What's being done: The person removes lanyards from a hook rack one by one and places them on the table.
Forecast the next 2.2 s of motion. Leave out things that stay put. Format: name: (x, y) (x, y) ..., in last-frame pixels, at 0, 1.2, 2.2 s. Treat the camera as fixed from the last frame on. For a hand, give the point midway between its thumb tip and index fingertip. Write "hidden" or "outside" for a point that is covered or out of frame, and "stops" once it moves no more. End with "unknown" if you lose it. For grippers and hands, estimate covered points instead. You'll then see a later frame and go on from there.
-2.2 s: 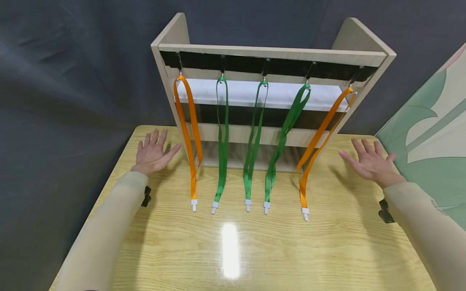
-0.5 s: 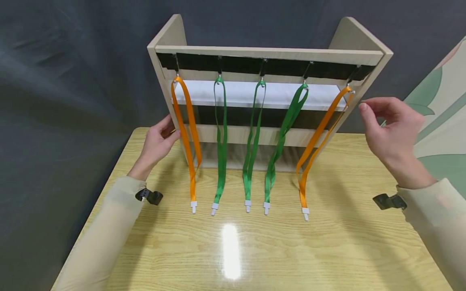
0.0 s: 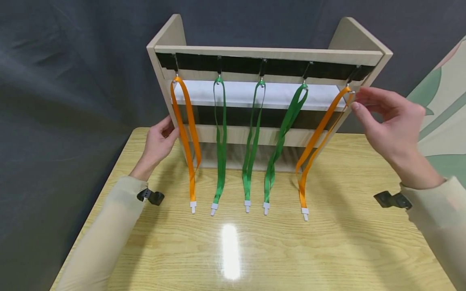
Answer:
right hand: (363, 99) (352, 102) (360, 95)

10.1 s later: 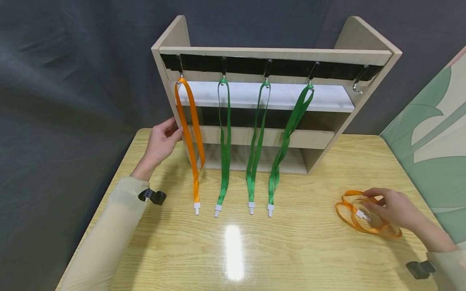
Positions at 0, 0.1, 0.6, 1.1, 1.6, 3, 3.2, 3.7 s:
right hand: (367, 201) (366, 197) (349, 179) (339, 162) (325, 129) (313, 96) (313, 95) (317, 94)

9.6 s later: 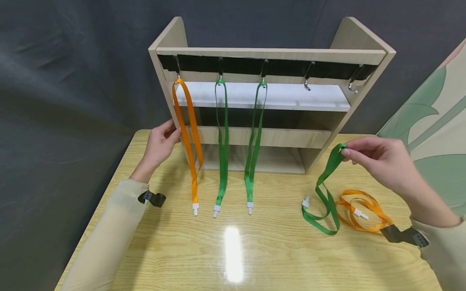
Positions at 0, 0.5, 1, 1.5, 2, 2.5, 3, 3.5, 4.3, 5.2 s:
green lanyard: (324, 196) (322, 200) (321, 204) (319, 207) (318, 212) stops
right hand: (350, 154) (341, 162) (339, 176) (338, 189) (336, 199) (331, 205) (329, 204) (335, 205) (321, 181) (305, 147)

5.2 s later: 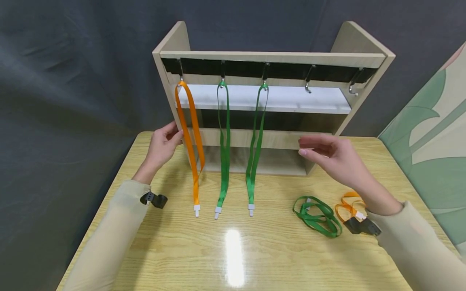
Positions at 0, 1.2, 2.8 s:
right hand: (306, 148) (272, 99) (274, 91)

